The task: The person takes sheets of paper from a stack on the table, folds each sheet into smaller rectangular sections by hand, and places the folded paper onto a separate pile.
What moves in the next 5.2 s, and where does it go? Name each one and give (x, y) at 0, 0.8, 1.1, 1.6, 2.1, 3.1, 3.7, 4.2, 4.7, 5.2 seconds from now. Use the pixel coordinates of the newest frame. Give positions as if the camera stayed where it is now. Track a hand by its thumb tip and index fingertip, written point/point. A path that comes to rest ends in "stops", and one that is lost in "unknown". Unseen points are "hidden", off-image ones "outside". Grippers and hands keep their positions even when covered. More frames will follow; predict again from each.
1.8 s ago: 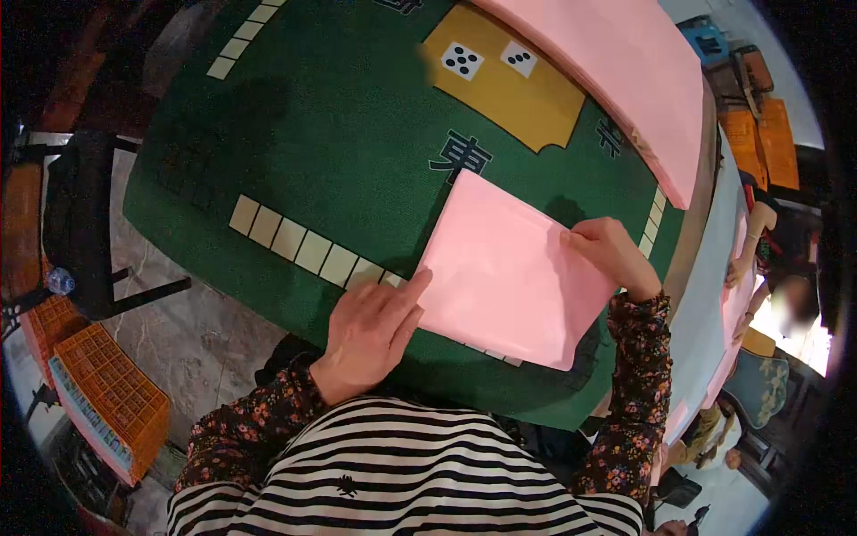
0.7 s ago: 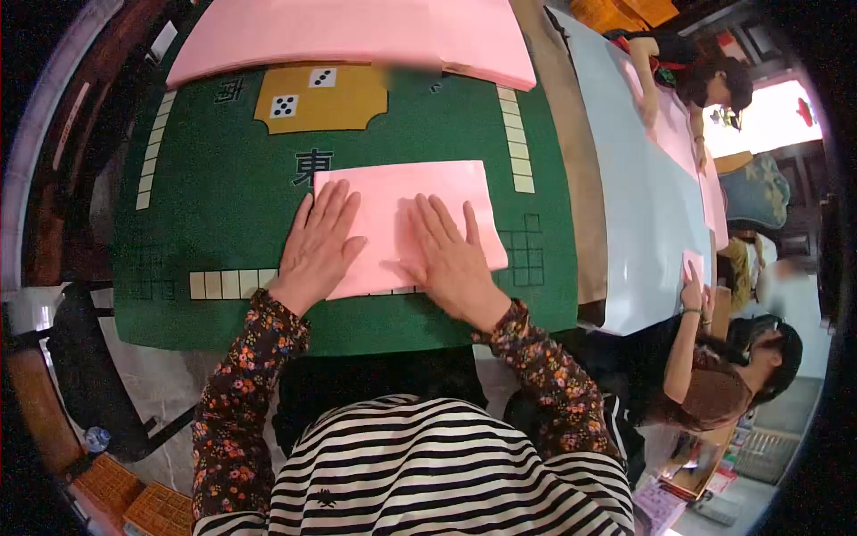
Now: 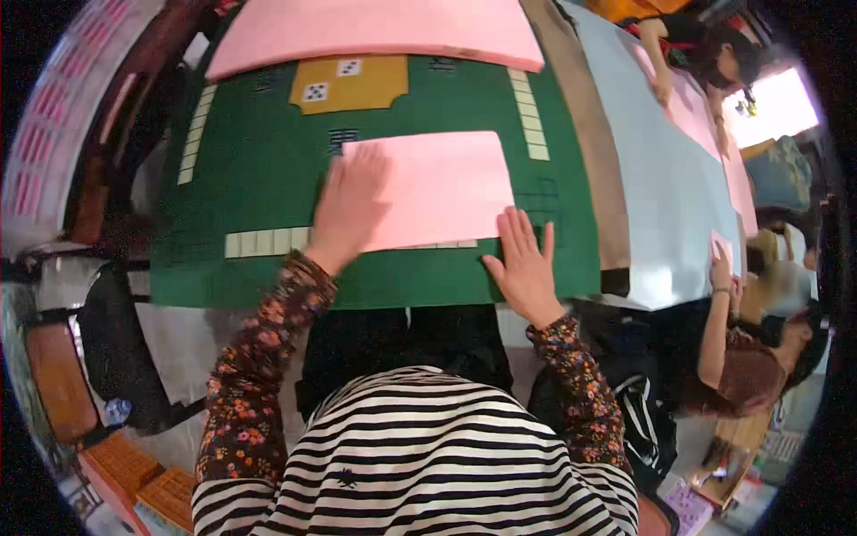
pink paper sheet: (428, 189) (428, 189) (444, 217) (515, 248) (615, 189) (599, 137) (581, 116) stops
pink paper sheet: (382, 23) (382, 23) (382, 23) (382, 23) (382, 23) (382, 23) (382, 23) outside outside outside
left hand: (387, 201)/(386, 158) (348, 247)/(357, 237) (411, 279)/(411, 269) (438, 305)/(457, 316) (589, 163)/(594, 158) (508, 82)/(508, 81) (507, 47)/(499, 32) (498, 38)/(494, 36) (512, 36)/(507, 24) (496, 23)/(493, 6)
right hand: (490, 258)/(506, 213) (491, 253)/(507, 212) (476, 262)/(462, 259) (560, 302)/(548, 289) (651, 234)/(639, 226) (638, 168)/(635, 173) (596, 100)/(595, 101) (550, 51)/(545, 46) (531, 36)/(528, 36) (533, 58)/(536, 35)

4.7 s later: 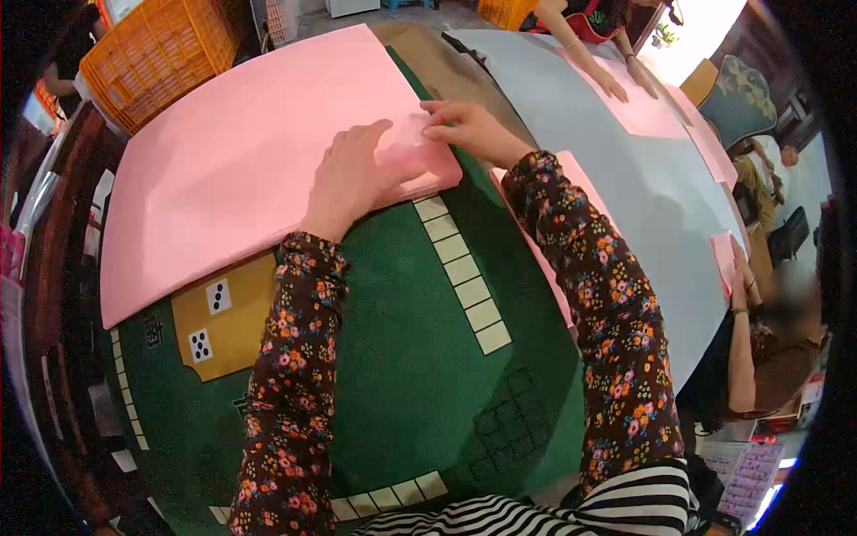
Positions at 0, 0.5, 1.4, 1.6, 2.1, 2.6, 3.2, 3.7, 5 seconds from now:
pink paper sheet: (268, 158) (263, 159) (268, 157) (268, 157) (268, 155) (267, 159) (268, 158) (263, 156) (246, 150)
left hand: (398, 153)/(385, 131) (368, 141)/(355, 110) (400, 164)/(394, 159) (401, 165)/(396, 153) (404, 151)/(374, 100) (372, 146)/(353, 109) (381, 147)/(360, 113) (398, 157)/(395, 150) (273, 203)/(262, 191)
right hand: (427, 136)/(423, 132) (442, 166)/(437, 116) (440, 118)/(445, 130) (435, 133)/(444, 146) (418, 92)/(412, 105) (423, 151)/(429, 107) (424, 105)/(417, 95) (438, 94)/(446, 126) (452, 141)/(455, 150)

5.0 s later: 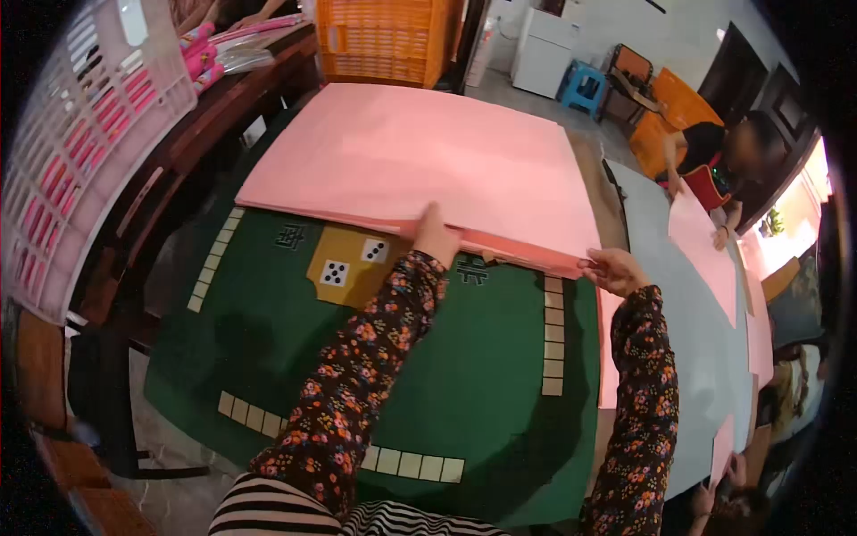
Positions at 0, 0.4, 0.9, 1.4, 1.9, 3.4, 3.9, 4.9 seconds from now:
pink paper sheet: (428, 163) (412, 169) (478, 180) (462, 262) (487, 346) (405, 436) (393, 460) (336, 494)
left hand: (459, 218)/(455, 205) (313, 199)/(309, 195) (359, 175)/(361, 160) (328, 159)/(333, 157) (445, 459)/(443, 465) (237, 454)/(238, 448) (210, 447)/(213, 451) (195, 469)/(202, 458)
right hand: (589, 249)/(587, 256) (612, 259)/(610, 269) (650, 362)/(639, 370) (499, 459)/(487, 454) (458, 471)/(443, 463) (559, 509)/(553, 501) (427, 535)/(439, 527) outside

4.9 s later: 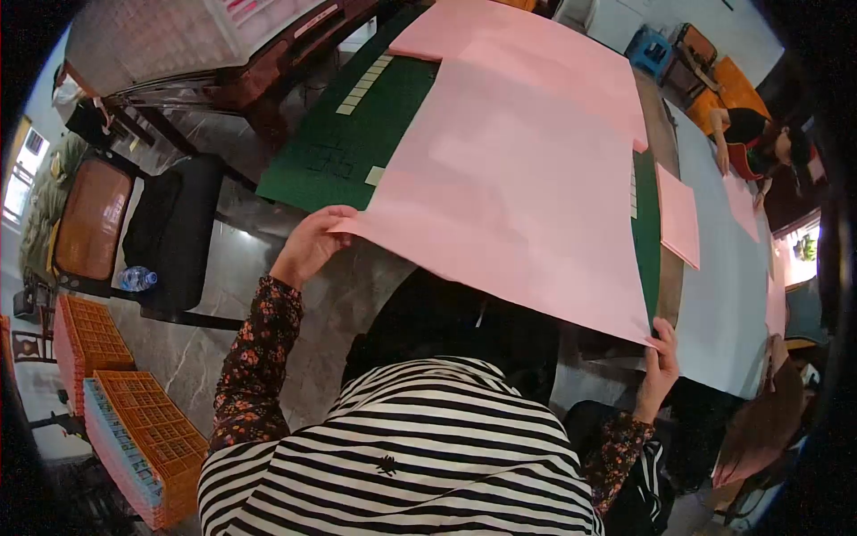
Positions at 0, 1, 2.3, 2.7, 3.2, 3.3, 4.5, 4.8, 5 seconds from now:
pink paper sheet: (520, 194) (530, 251) (534, 189) (522, 208) (511, 211) (510, 212) (516, 207) (523, 219) (520, 216)
left hand: (337, 218)/(350, 208) (252, 294)/(269, 277) (405, 73)/(410, 78) (440, 98)/(437, 105) (442, 102)/(433, 105) (438, 104)/(430, 107) (489, 118)/(492, 100) (502, 158)/(510, 137) (502, 159)/(510, 137)
right hand: (649, 345)/(648, 340) (684, 444)/(682, 435) (704, 190)/(698, 192) (655, 177)/(653, 182) (641, 183)/(639, 187) (641, 181)/(639, 186) (631, 172)/(632, 180) (632, 176)/(635, 183) (636, 180)/(639, 186)

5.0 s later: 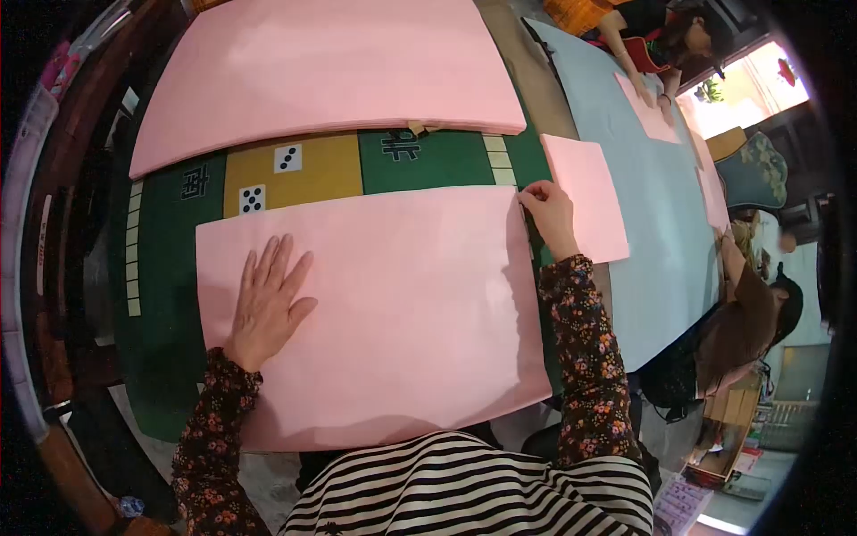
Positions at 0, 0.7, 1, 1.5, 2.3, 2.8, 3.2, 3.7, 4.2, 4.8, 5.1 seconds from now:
pink paper sheet: (378, 311) (365, 301) (365, 301) (365, 301) (365, 301) (365, 301) (365, 301) (365, 301) (365, 301) (376, 303) (338, 296)
left hand: (312, 300)/(308, 256) (309, 300)/(305, 257) (309, 299)/(307, 258) (307, 295)/(307, 255) (366, 403)/(346, 373) (274, 462)/(253, 445) (272, 454)/(252, 436) (265, 459)/(250, 438) (264, 453)/(254, 442) (248, 448)/(255, 441) (226, 451)/(231, 445)
right hand: (522, 194)/(527, 194) (460, 240)/(480, 203) (402, 346)/(415, 292) (538, 348)/(561, 319) (493, 367)/(501, 336) (494, 366)/(503, 329) (287, 442)/(241, 404) (225, 244)/(218, 199) (327, 462)/(299, 437) (536, 405)/(533, 390) (516, 384)/(509, 370)

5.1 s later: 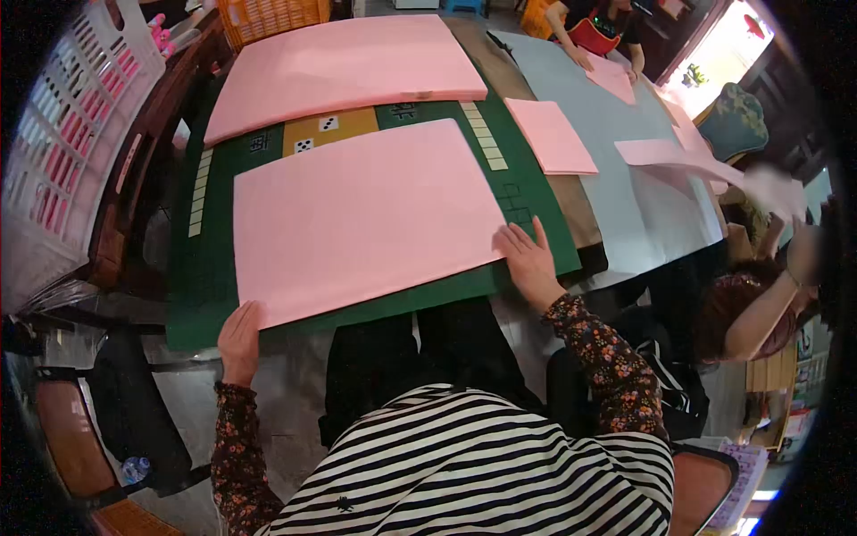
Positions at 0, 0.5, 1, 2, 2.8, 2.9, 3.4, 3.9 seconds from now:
pink paper sheet: (364, 217) (306, 257) (364, 258) (379, 262) (381, 254) (381, 255) (389, 280) (397, 275)
left hand: (253, 324)/(260, 310) (316, 403)/(318, 390) (378, 381)/(375, 356) (285, 376)/(285, 365) (245, 307)/(280, 312) (286, 271)/(319, 264) (453, 248)/(474, 224) (460, 234)/(472, 206)
right hand: (510, 252)/(499, 233) (433, 237)/(397, 199) (467, 328)/(450, 318) (521, 319)/(505, 309) (531, 260)/(509, 262) (526, 265)/(505, 267) (541, 270)/(520, 277) (538, 244)/(512, 258)

